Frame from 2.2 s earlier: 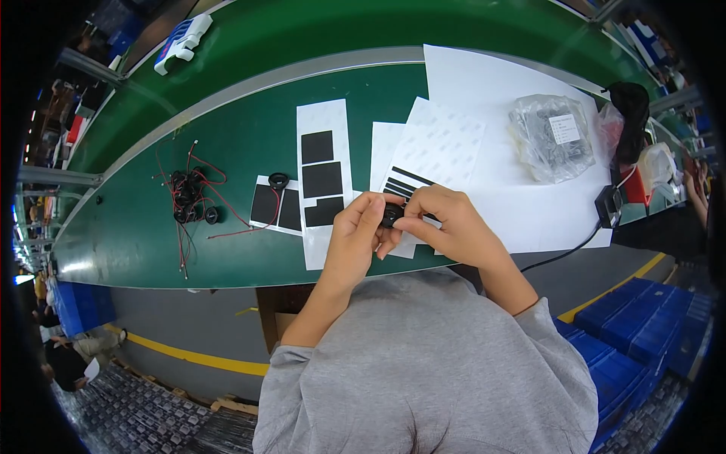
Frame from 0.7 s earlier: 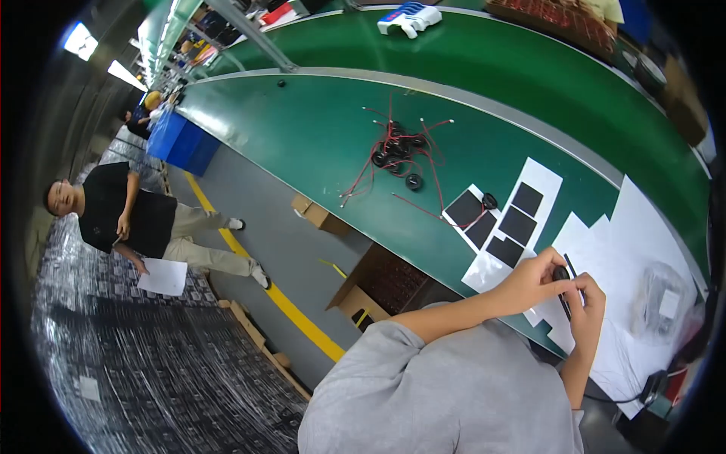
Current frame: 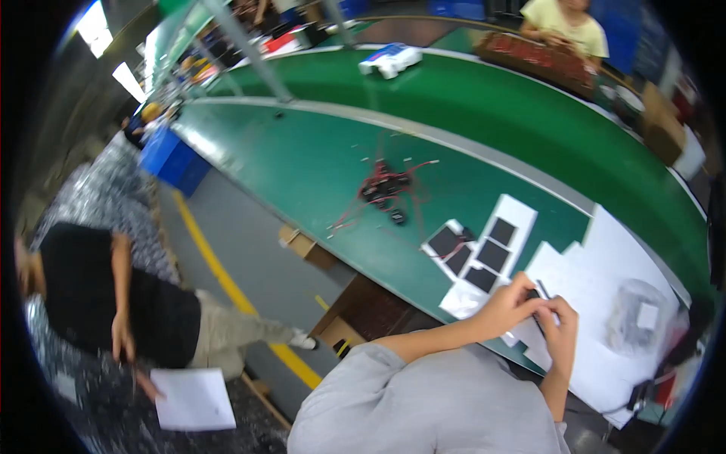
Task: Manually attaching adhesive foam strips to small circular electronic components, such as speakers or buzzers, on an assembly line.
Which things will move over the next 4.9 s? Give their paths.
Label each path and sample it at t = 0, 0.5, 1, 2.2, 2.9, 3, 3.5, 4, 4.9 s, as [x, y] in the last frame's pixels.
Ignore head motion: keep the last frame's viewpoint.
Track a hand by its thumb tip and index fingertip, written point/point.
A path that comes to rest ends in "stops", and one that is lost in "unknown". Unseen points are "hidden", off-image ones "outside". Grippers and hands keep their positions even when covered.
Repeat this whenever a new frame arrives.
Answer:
round black speaker with wire: [531, 297] [522, 303] [523, 306] [518, 307] [520, 300] [518, 300] [519, 296] [515, 290] [514, 300]
left hand: [537, 303]/[531, 291] [522, 307]/[523, 297] [519, 294]/[523, 288] [519, 293]/[525, 285] [518, 288]/[525, 280] [516, 285]/[523, 277] [515, 285]/[521, 270] [514, 295]/[521, 270] [519, 314]/[524, 295]
right hand: [539, 309]/[541, 310] [525, 316]/[538, 319] [514, 316]/[536, 288] [510, 317]/[520, 295] [515, 311]/[522, 290] [514, 311]/[518, 290] [518, 305]/[515, 284] [523, 294]/[513, 281] [528, 296]/[531, 281]

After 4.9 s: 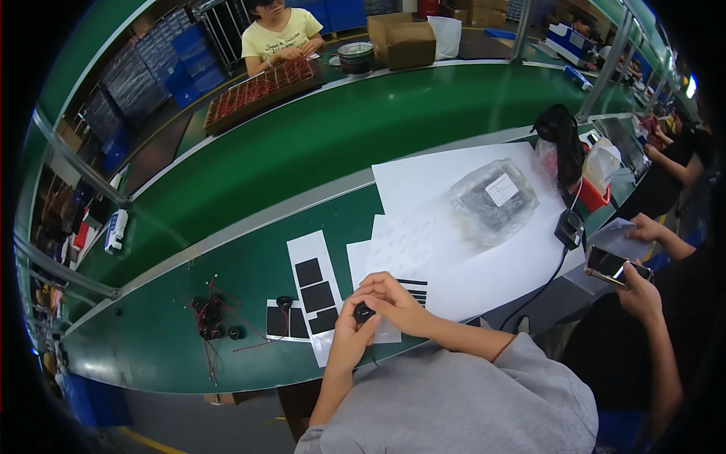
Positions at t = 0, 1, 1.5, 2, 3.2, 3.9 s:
round black speaker with wire: [363, 312] [375, 330] [368, 338] [360, 338] [336, 341] [318, 332]
left hand: [379, 317]/[370, 299] [389, 340]/[389, 327] [381, 345]/[384, 337] [372, 343]/[375, 338] [320, 329]/[356, 345] [308, 323]/[330, 328]
right hand: [369, 300]/[361, 287] [408, 309]/[392, 300] [559, 418]/[561, 423] [514, 423]/[522, 430] [333, 318]/[319, 315] [331, 315]/[322, 309]

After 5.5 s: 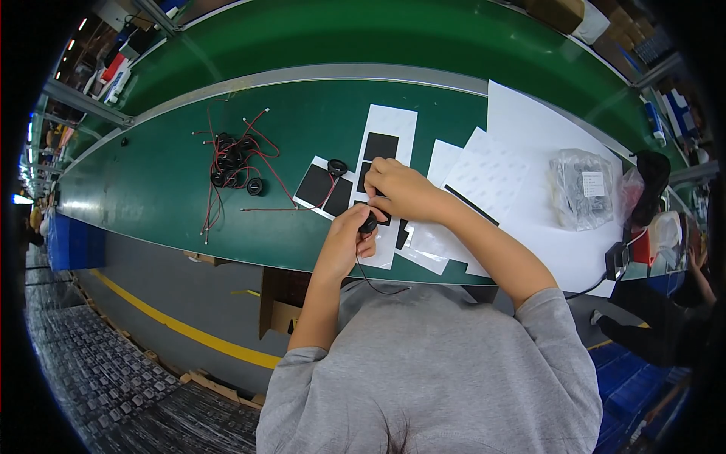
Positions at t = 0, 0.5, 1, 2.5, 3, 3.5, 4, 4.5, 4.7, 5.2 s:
round black speaker with wire: hidden [363, 220] [364, 226] [379, 228] [389, 223] [380, 232] [256, 188] [291, 165] [306, 156] [306, 156]
round black speaker with wire: [337, 167] [337, 167] [337, 167] [337, 167] [337, 167] [337, 167] [337, 167] [337, 167] [334, 170] [281, 160]
right hand: [376, 201]/[378, 194] [374, 194]/[377, 187] [385, 216]/[389, 215] [387, 232]/[390, 229] [398, 223]/[402, 221] [405, 235]/[401, 214] [437, 215]/[434, 215] [459, 207]/[456, 207] [459, 215]/[458, 207] [387, 212]/[378, 199]

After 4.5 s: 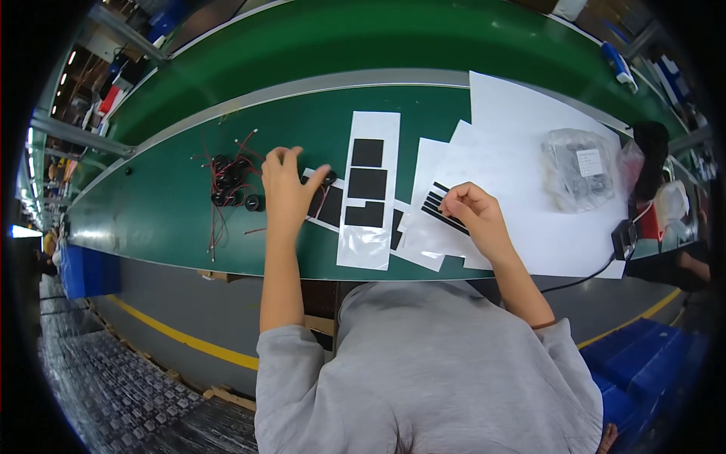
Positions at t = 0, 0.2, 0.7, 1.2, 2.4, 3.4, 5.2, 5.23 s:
round black speaker with wire: [282, 181] [294, 171] stops
round black speaker with wire: [329, 177] [325, 179] [268, 176] [335, 218] [344, 230] [368, 239] [310, 181] [309, 181]
left hand: [321, 171]/[297, 153] [333, 186]/[315, 172] [270, 190]/[264, 165] [322, 220]/[335, 209] [329, 215]/[348, 227] [373, 252]/[370, 229] [318, 179]/[306, 172] [316, 180]/[305, 173]
right hand: [449, 202]/[447, 203] [451, 210]/[449, 202] [381, 214]/[371, 203] [367, 217]/[356, 204] [358, 207]/[354, 202] [368, 199]/[368, 192] [372, 202]/[374, 189] [372, 202]/[374, 188]

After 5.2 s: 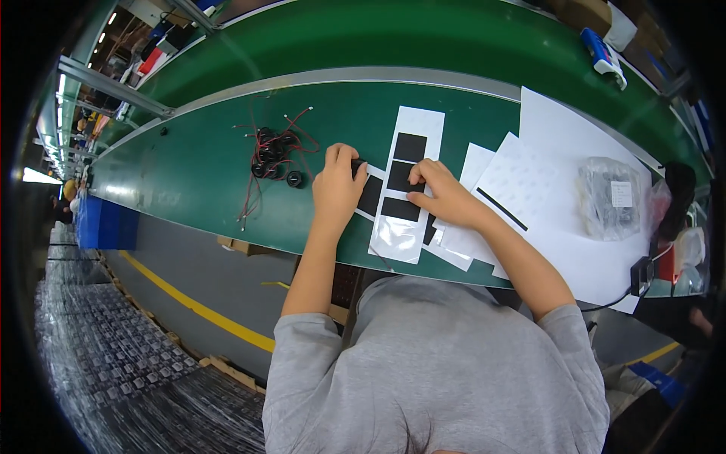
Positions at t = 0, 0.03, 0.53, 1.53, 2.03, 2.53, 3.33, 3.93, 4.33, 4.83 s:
round black speaker with wire: [295, 178] [295, 178] [295, 183] [393, 215] [430, 223] [431, 224] [430, 229] [451, 224] [459, 212] [462, 212]
left hand: [364, 166]/[353, 156] [362, 166]/[352, 158] [302, 182]/[289, 174] [373, 200]/[406, 214] [416, 198]/[437, 220] [418, 199]/[434, 218] [422, 208]/[428, 223] [453, 205]/[454, 227] [466, 215]/[464, 207] [466, 220]/[464, 203]
right hand: [413, 197]/[418, 184] [414, 196]/[417, 184] [413, 195]/[417, 183] [428, 227]/[433, 224] [452, 228]/[457, 230] [446, 228]/[446, 228] [439, 236]/[446, 217] [465, 213]/[469, 189] [467, 203]/[469, 193] [469, 199]/[470, 194]

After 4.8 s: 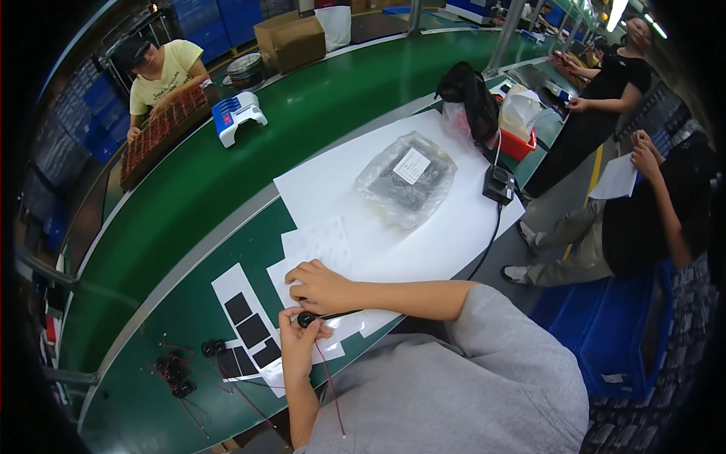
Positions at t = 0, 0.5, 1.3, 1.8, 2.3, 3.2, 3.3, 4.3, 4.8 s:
round black speaker with wire: [306, 319] [314, 319] [316, 318] [323, 311] [284, 303] [264, 289] [276, 299] [309, 336] [311, 332]
thin black foam strip: [305, 309] [305, 309] [305, 309] [321, 282] [373, 253] [311, 337] [307, 339] [290, 359] [296, 356]
white backing sheet with thin foam strips: [322, 270] [320, 281] [316, 287] [308, 297] stops
left hand: [315, 321]/[304, 311] [322, 322]/[311, 312] [326, 319]/[316, 309] [333, 317]/[329, 301] [291, 307]/[290, 292] [270, 301]/[260, 274] [280, 309]/[270, 285] [325, 344]/[294, 325] [325, 343]/[294, 324]
right hand: [304, 305]/[302, 300] [314, 305]/[306, 301] [315, 298]/[302, 292] [352, 234]/[346, 236] [395, 210]/[388, 200] [338, 289]/[314, 265] [333, 294]/[314, 277] [326, 334]/[328, 328] [326, 329]/[327, 317]

